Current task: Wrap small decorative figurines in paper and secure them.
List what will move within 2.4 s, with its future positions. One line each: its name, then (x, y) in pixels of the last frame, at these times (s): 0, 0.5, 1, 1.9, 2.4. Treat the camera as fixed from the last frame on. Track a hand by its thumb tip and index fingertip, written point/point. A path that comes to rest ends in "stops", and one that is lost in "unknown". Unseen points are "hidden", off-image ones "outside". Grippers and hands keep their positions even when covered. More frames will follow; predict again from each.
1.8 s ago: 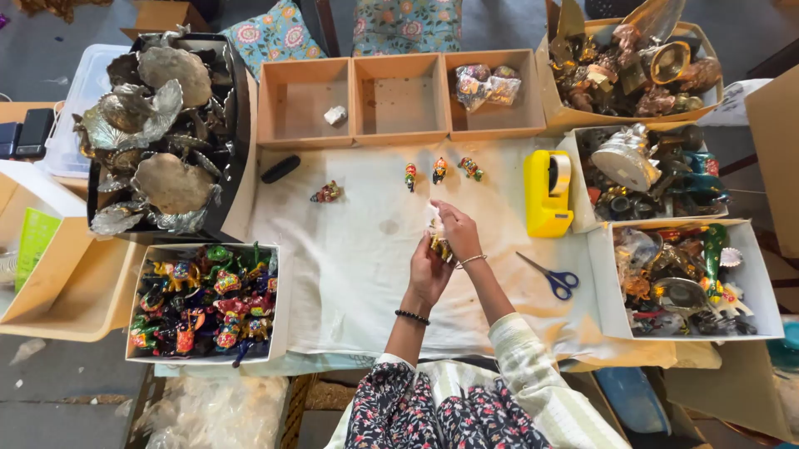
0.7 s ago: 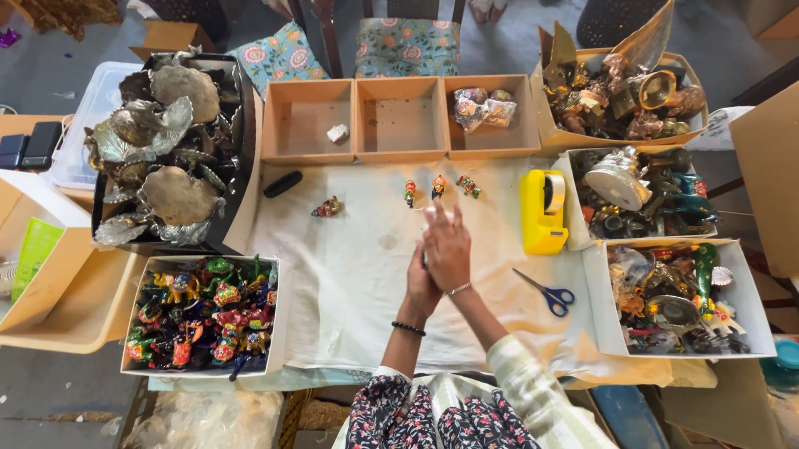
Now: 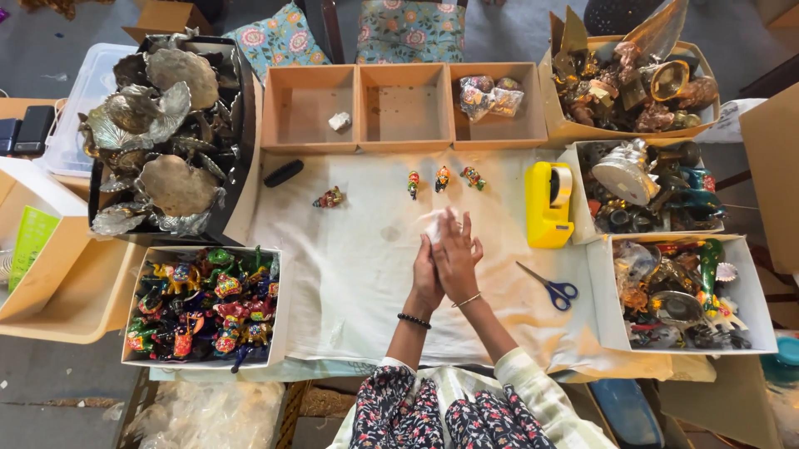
crumpled white tissue paper: (433, 226) (434, 231) (475, 257) (447, 259) (446, 260)
left hand: (423, 234)/(452, 222) (415, 243)/(435, 233) (401, 236)/(435, 231) (419, 234)/(450, 242) (417, 233)/(451, 240)
right hand: (435, 244)/(442, 215) (450, 247)/(447, 232) (475, 264)/(469, 252) (447, 269)/(435, 261) (453, 267)/(441, 261)

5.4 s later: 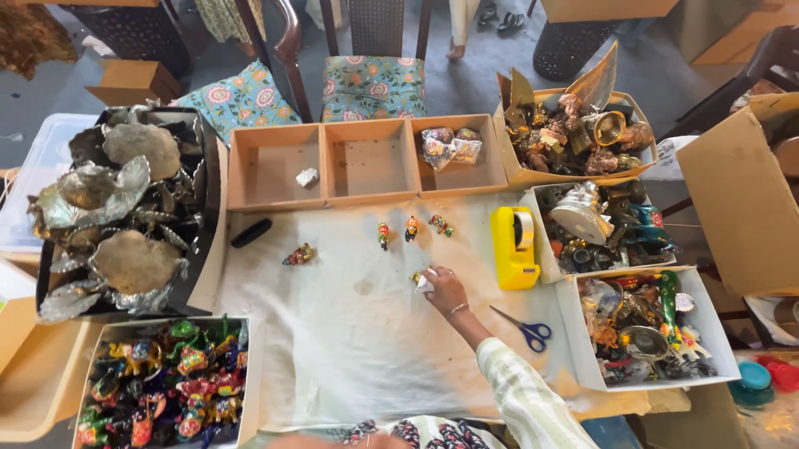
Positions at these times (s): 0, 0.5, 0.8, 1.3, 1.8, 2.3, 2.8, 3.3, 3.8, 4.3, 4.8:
gold painted elephant figurine: (418, 278) (408, 283) (407, 276) (396, 263) (364, 291) (368, 288) (368, 293) (376, 307) (373, 295) (375, 290) (380, 311)
crumpled white tissue paper: (427, 282) (417, 287) (421, 281) (411, 279) (377, 312) (376, 308) (383, 303) (390, 292) (388, 304) (389, 301) (402, 335)
right hand: (426, 293)/(423, 272) (409, 295)/(415, 277) (407, 287)/(418, 271) (395, 278)/(400, 264) (387, 317)/(373, 303) (381, 318)/(372, 301) (375, 322)/(365, 311) (384, 309)/(369, 298) (388, 319)/(377, 305) (387, 316)/(377, 304) (394, 338)/(383, 316)

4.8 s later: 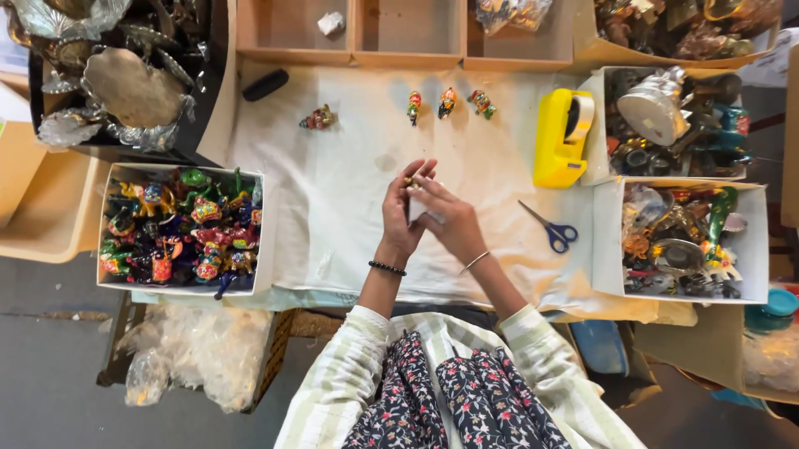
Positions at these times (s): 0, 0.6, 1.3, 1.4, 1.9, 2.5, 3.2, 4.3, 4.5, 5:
gold painted elephant figurine: (408, 186) (448, 202) (439, 182) (441, 184) (425, 179) (415, 184) (464, 181) (471, 173) (465, 172) (421, 187)
crumpled white tissue paper: (431, 213) (462, 212) (454, 195) (456, 194) (434, 182) (425, 178) (463, 209) (473, 200) (472, 195) (442, 183)
left hand: (396, 174)/(421, 162) (434, 346)/(444, 330) (409, 334)/(409, 328) (409, 316)/(400, 312) (412, 158)/(432, 160) (412, 164)/(434, 156) (450, 389)/(446, 374) (446, 319)/(460, 293) (429, 247)/(435, 228) (410, 165)/(424, 166)
right hand: (420, 215)/(413, 190) (454, 207)/(455, 185) (446, 189)/(446, 168) (448, 189)/(448, 169) (430, 183)/(427, 158) (425, 182)/(414, 165) (474, 182)/(470, 163) (479, 175)/(478, 155) (472, 174)/(472, 154) (449, 190)/(440, 175)

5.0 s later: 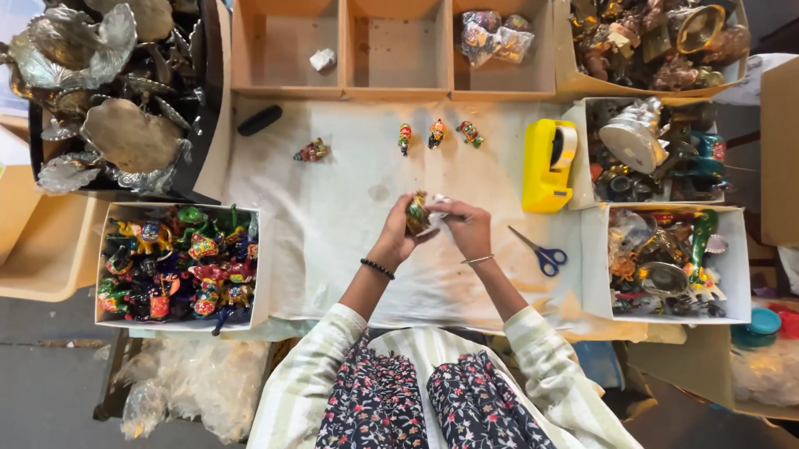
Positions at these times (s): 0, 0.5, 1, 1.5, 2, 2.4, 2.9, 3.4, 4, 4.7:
crumpled white tissue paper: (437, 210) (423, 216) (419, 194) (417, 206) (416, 213) (417, 216) (421, 206) (420, 204) (422, 197) (441, 205)
right hand: (444, 216)/(434, 202) (424, 227)/(415, 207) (424, 205)/(423, 196) (429, 212)/(429, 200) (423, 221)/(424, 213) (425, 223)/(427, 212) (426, 215)/(428, 202) (427, 214)/(427, 199) (427, 204)/(425, 192) (449, 205)/(450, 195)

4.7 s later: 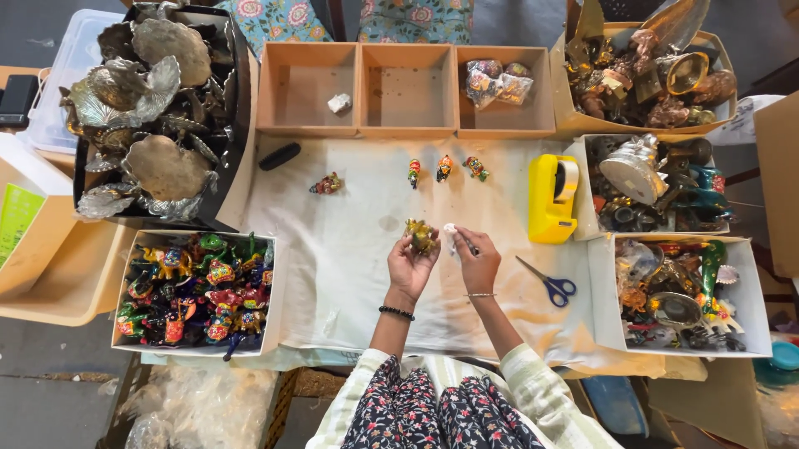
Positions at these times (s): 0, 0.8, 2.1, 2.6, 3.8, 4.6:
crumpled white tissue paper: (449, 236) (442, 230) (417, 243) (432, 235) stops
left hand: (409, 235)/(421, 224) (423, 256)/(413, 231) (412, 252)/(411, 245) stops
right hand: (456, 235)/(458, 226) (449, 236)/(449, 227) (427, 243)/(422, 235) (434, 240)/(432, 234) (437, 244)/(429, 229) (428, 247)/(425, 236)

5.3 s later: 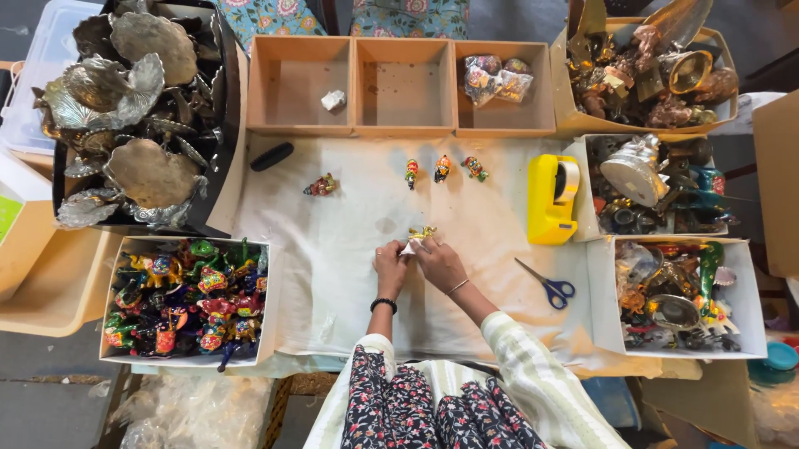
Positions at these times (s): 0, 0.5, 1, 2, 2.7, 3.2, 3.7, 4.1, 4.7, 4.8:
crumpled white tissue paper: (409, 247) (429, 233) (411, 241) (410, 240) (430, 232) (431, 234) (426, 238) (416, 240) (426, 234) (423, 233)

